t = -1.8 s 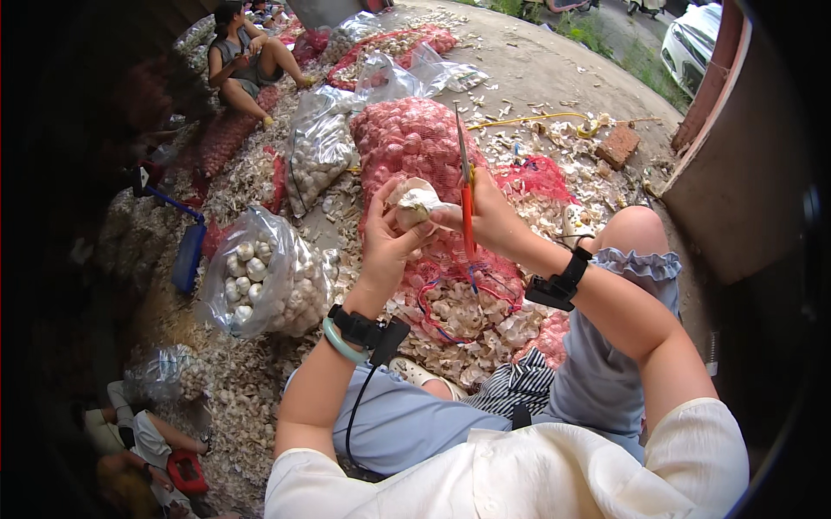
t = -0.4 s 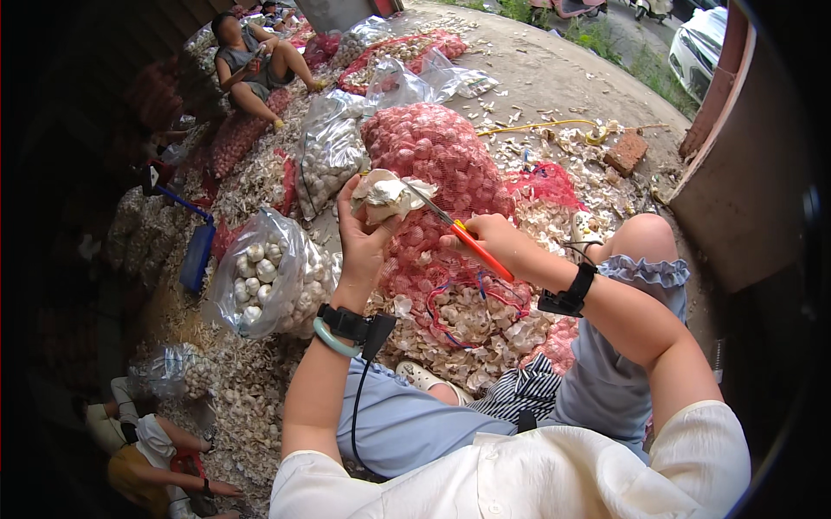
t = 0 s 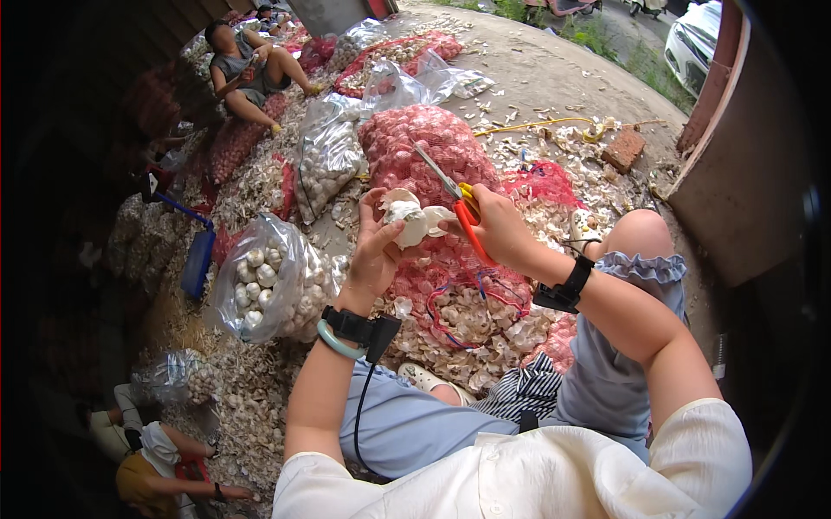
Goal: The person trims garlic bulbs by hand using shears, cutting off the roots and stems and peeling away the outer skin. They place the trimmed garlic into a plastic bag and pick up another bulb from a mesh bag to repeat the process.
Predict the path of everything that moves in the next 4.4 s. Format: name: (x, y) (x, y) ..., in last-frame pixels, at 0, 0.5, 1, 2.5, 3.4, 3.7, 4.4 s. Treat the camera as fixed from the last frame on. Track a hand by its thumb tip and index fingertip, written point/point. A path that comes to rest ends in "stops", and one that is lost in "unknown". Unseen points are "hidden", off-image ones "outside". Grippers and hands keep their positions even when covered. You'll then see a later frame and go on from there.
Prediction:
white garlic bulb: (404, 218) (391, 224) (372, 220) (432, 251) (406, 223) (429, 219) (427, 219)
shears with red and yellow handles: (461, 199) (468, 224) (476, 270) (467, 252) stops
left hand: (400, 220)/(387, 189) (377, 212)/(387, 202) (353, 208)/(363, 191) (417, 228)/(427, 226) (385, 213)/(401, 211) (391, 208)/(387, 206) (416, 203)/(420, 207)
right hand: (442, 225)/(472, 207) (466, 245)/(485, 233) (491, 281)/(497, 264) (403, 231)/(417, 230) (407, 231)/(406, 208) (432, 188)/(422, 209) (427, 199)/(435, 217)

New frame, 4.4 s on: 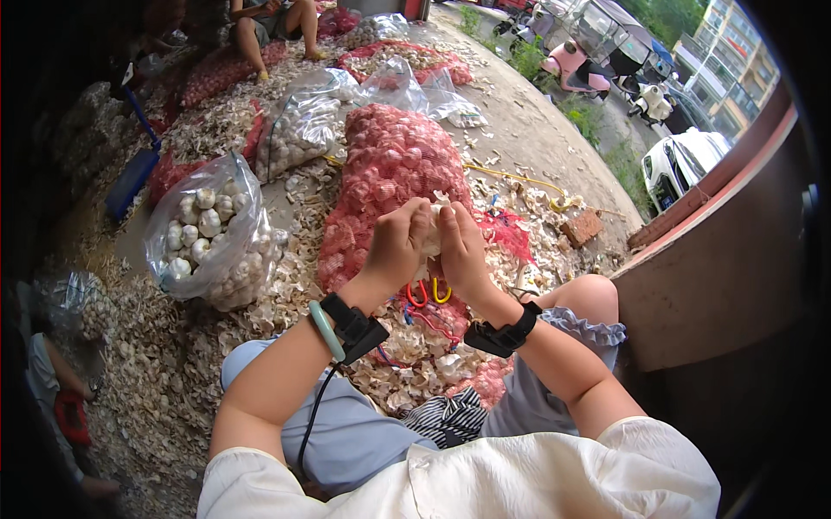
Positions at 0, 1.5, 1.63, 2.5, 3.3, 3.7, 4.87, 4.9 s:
white garlic bulb: (432, 228) (421, 215) (419, 210) (423, 228) (425, 228) (402, 227) (422, 227) (422, 228)
left hand: (432, 209)/(427, 213) (404, 201)/(432, 197) (390, 194)/(422, 190) (422, 211)/(424, 199) (436, 246)/(422, 199) (410, 214)/(410, 211) (426, 238)/(400, 229) (423, 236)/(402, 229)
right hand: (442, 209)/(437, 229) (421, 236)/(428, 199) (421, 230)/(446, 190) (430, 222)/(418, 210) (463, 204)/(462, 202) (428, 204)/(442, 187) (409, 247)/(428, 208) (409, 248)/(427, 210)

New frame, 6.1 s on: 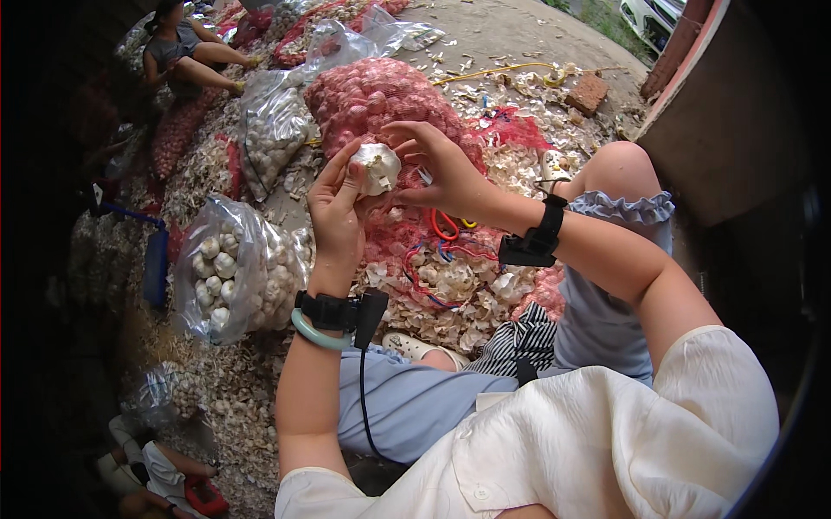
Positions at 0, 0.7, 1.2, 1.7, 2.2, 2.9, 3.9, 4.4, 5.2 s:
white garlic bulb: (375, 169) (389, 179) (390, 196) (382, 203) (391, 192) (382, 169) (376, 161) (376, 169) (398, 184)
left hand: (358, 163)/(363, 142) (342, 158)/(350, 151) (382, 176)/(382, 177) (362, 179)/(371, 187) (380, 170)/(386, 173) (328, 159)/(348, 164) (324, 171)/(340, 182) (395, 183)/(363, 140) (379, 190)/(377, 169)
right hand: (393, 195)/(383, 128) (395, 211)/(383, 155) (396, 221)/(386, 177) (402, 227)/(384, 176) (402, 206)/(392, 166) (391, 183)/(390, 143) (392, 165)/(375, 150) (399, 147)/(377, 191) (399, 157)/(381, 194)

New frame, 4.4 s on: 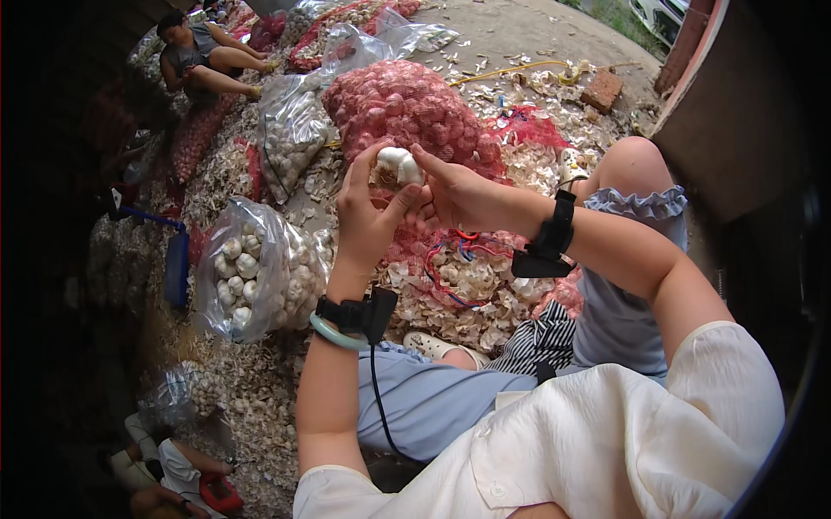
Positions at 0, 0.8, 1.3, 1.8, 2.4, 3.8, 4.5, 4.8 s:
white garlic bulb: (397, 169) (419, 182) (418, 184) (417, 167) (419, 168) (415, 188) stops
left hand: (416, 182)/(383, 141) (400, 189)/(398, 168) (397, 181)/(401, 176) (386, 172)/(381, 174) (371, 169)/(373, 175) (387, 182)/(383, 186) (406, 192)/(396, 185) (356, 178)/(350, 178)
right hand: (419, 147)/(398, 190) (419, 157)/(402, 193) (419, 156)/(409, 185) (422, 140)/(404, 179) (426, 139)/(405, 181) (411, 169)/(399, 190) (416, 160)/(400, 179) (414, 162)/(401, 182)

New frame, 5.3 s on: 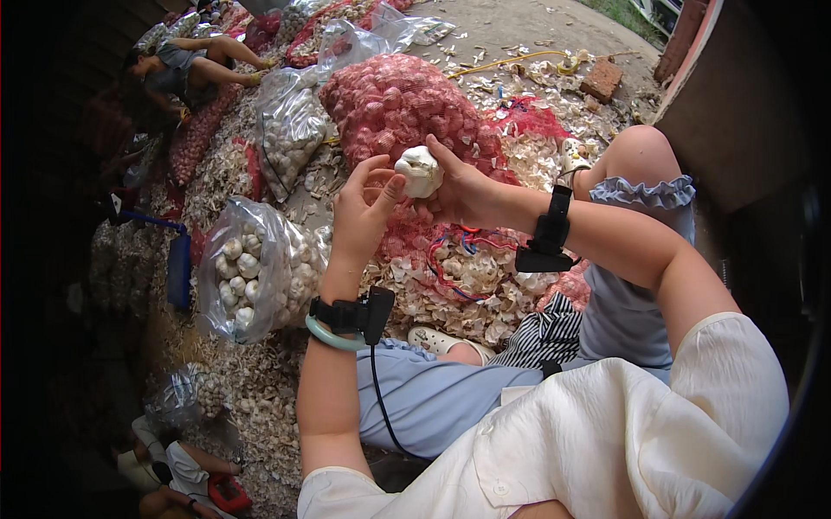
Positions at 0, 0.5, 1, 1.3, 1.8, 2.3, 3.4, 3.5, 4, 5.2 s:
white garlic bulb: (418, 171) (358, 175) (379, 190) (374, 188) (355, 166) (342, 169) (353, 185) (350, 183) (350, 188) (358, 182)
shears with red and yellow handles: (465, 221) (461, 196) (465, 192) (467, 195) (460, 182) (462, 146) (426, 176) (427, 171) (426, 179) (425, 181)
left hand: (400, 177)/(389, 170) (373, 175)/(360, 160) (370, 171)/(367, 168) (362, 169)/(374, 173) (331, 150)/(350, 150) (294, 165)/(343, 147) (310, 164)/(350, 164) (307, 165)/(347, 162) (308, 166)/(349, 166) (318, 165)/(352, 163)
right hand: (429, 137)/(400, 180) (457, 192)/(470, 181) (472, 217)/(477, 193) (465, 215)/(477, 198) (457, 196)/(478, 202) (462, 190)/(472, 141) (446, 188)/(440, 162) (445, 189)/(443, 155) (446, 191)/(440, 164) (439, 200)/(438, 165)

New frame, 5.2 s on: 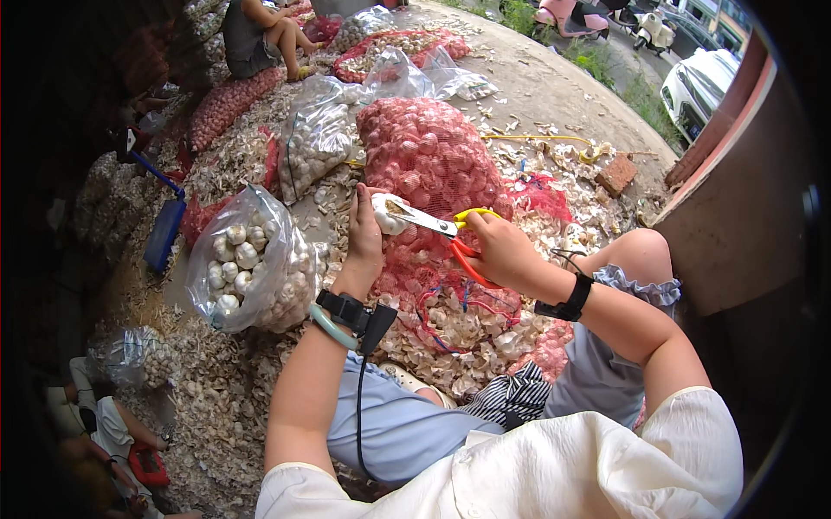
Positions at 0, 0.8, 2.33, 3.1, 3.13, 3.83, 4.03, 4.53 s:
white garlic bulb: (388, 213) (389, 209) (389, 205) (422, 209) (421, 207) (246, 249) hidden hidden
shears with red and yellow handles: (454, 232) (452, 237) (450, 233) (472, 221) (471, 216) (473, 213) stops
left hand: (359, 185)/(388, 194) (366, 188)/(378, 191) (358, 190)/(374, 187) (412, 187)/(401, 199) (417, 184)/(400, 196) (272, 236)/(246, 233) (296, 252)/(256, 224) (223, 228)/(223, 231)
right hand: (457, 252)/(464, 220) (459, 253)/(472, 240) (442, 257)/(461, 226) (460, 241)/(475, 237) (463, 237)/(479, 234) (467, 234)/(491, 230) (473, 231)/(493, 225) (475, 224)/(494, 220)

